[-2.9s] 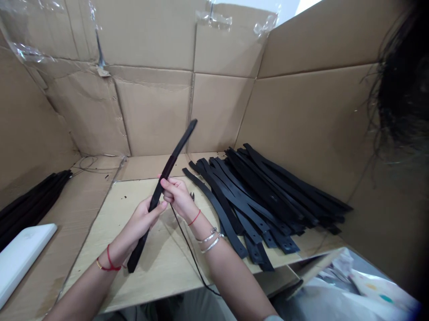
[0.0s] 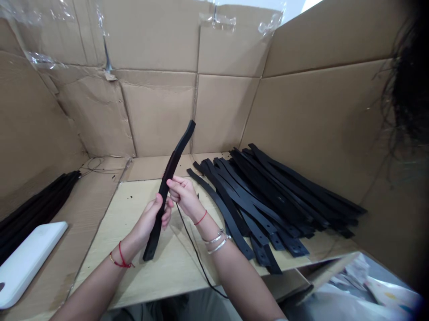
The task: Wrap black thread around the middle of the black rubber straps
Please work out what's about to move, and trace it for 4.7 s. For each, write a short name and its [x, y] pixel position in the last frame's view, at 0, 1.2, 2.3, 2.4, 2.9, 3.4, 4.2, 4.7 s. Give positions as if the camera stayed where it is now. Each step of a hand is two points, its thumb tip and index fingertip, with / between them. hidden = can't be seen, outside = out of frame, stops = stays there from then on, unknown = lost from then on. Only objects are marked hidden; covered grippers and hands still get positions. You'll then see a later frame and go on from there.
black rubber strap with thread wrapping: [167, 178] [160, 178] [169, 176] [170, 175] [167, 175] [175, 175] [167, 174] [169, 177]
black thread: [194, 249] [194, 248] [193, 246] [194, 245] [188, 245] [194, 244] [189, 241] [195, 244]
left hand: [163, 193]/[169, 206] [154, 189]/[162, 206] [172, 198]/[169, 201] [171, 198]/[168, 201] [167, 199]/[160, 203] [174, 199]/[165, 204] [164, 195]/[165, 207] [163, 192]/[165, 203]
right hand: [167, 182]/[164, 183] [164, 184]/[158, 183] [170, 180]/[163, 182] [170, 180]/[163, 182] [168, 179]/[159, 185] [177, 175]/[171, 181] [167, 178]/[162, 181] [168, 177]/[172, 185]

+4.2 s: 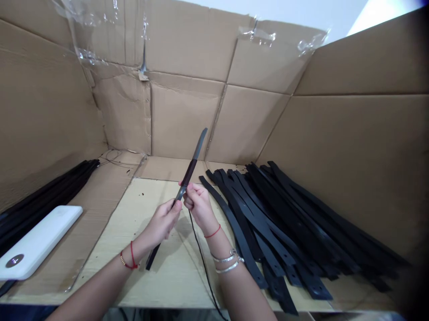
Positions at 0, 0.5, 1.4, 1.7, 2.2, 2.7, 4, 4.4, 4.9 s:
black thread: [202, 256] [207, 260] stops
right hand: [187, 185]/[179, 186] [187, 184]/[188, 192] [189, 185]/[186, 190] [190, 184]/[184, 184] [189, 185]/[181, 187] [185, 187]/[178, 185] [186, 186]/[185, 191] [184, 187]/[177, 182] [184, 187]/[180, 187]

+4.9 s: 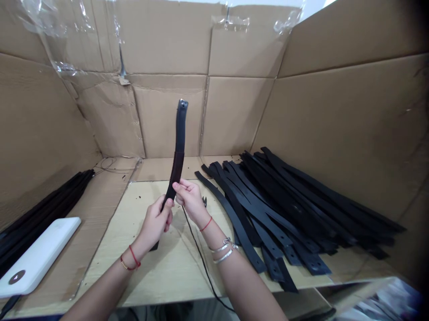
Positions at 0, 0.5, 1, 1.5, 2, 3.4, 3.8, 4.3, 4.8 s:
left hand: [173, 199]/[173, 208] [177, 202]/[174, 205] [166, 194]/[174, 209] [175, 199]/[171, 208] [174, 198]/[173, 207] [170, 194]/[176, 209] [175, 199]/[172, 207] [172, 195]/[173, 203] [175, 200]/[170, 203]

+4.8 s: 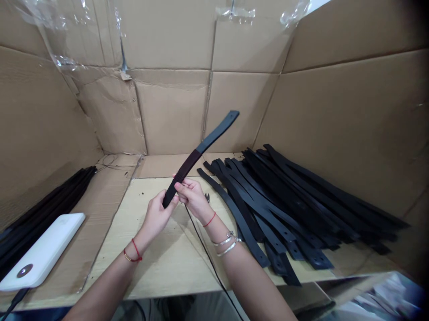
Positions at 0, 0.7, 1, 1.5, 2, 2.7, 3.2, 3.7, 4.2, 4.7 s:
black rubber strap with thread wrapping: [182, 174] [177, 175] [180, 173] [179, 173] [178, 172] [165, 173] [172, 175] [173, 175] [176, 175] [178, 175]
left hand: [179, 197]/[174, 199] [173, 193]/[174, 206] [183, 199]/[176, 199] [174, 191]/[172, 199] [182, 200]/[172, 203] [165, 188]/[168, 205] [168, 185]/[169, 210] [168, 185]/[167, 214] [169, 190]/[176, 213] [171, 190]/[176, 209]
right hand: [176, 184]/[170, 177] [175, 183]/[171, 183] [179, 183]/[170, 178] [177, 182]/[173, 182] [173, 185]/[172, 189] [168, 188]/[167, 194] [174, 182]/[174, 191] [175, 182]/[175, 190] [179, 181]/[174, 190] [179, 179]/[177, 185]

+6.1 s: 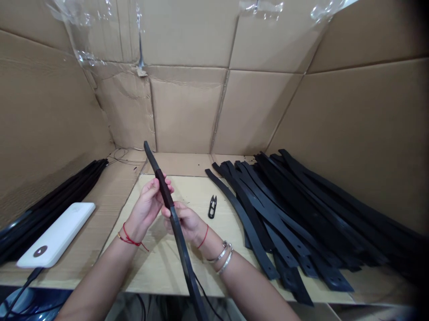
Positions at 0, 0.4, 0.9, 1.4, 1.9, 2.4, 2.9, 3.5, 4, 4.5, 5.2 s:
black rubber strap with thread wrapping: [168, 201] [167, 201] [165, 201] [188, 176] [190, 174] [187, 173] [189, 173] [190, 173] [191, 171] [189, 172] [187, 173]
black thread: [203, 292] [196, 277] [201, 288] [208, 258] stops
left hand: [160, 178]/[164, 176] [161, 178]/[168, 177] [159, 180]/[164, 182] [186, 194]/[184, 197] [185, 195]/[181, 201] [185, 192]/[183, 205] [182, 190]/[179, 207] [186, 193]/[178, 199] [186, 194]/[179, 201] [184, 191]/[178, 201] [178, 187]/[185, 198]
right hand: [169, 210]/[169, 216] [168, 209]/[164, 216] [169, 209]/[164, 216] [187, 179]/[190, 189] [183, 183]/[178, 180] [185, 184]/[181, 187] [188, 181]/[178, 181] [186, 180]/[186, 189] [186, 180]/[182, 180] [187, 179]/[190, 188] [186, 182]/[183, 188]

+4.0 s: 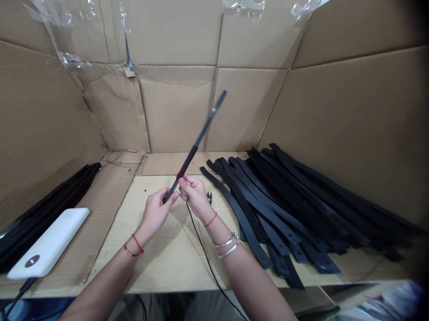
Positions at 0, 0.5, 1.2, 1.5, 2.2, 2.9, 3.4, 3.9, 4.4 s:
black rubber strap with thread wrapping: [184, 169] [182, 170] [180, 172] [182, 172] [180, 171] [177, 173] [177, 175] [179, 171] [173, 172]
left hand: [180, 192]/[174, 200] [178, 190]/[173, 200] [172, 186]/[179, 197] [170, 184]/[173, 197] [175, 187]/[179, 199] [170, 184]/[179, 197] [168, 182]/[173, 200] [179, 191]/[175, 200] [167, 186]/[173, 204]
right hand: [179, 179]/[176, 179] [180, 178]/[184, 186] [179, 181]/[177, 187] [178, 181]/[180, 190] [179, 180]/[180, 189] [176, 182]/[176, 191] [172, 186]/[172, 193] [175, 186]/[169, 186] [175, 186]/[171, 190]

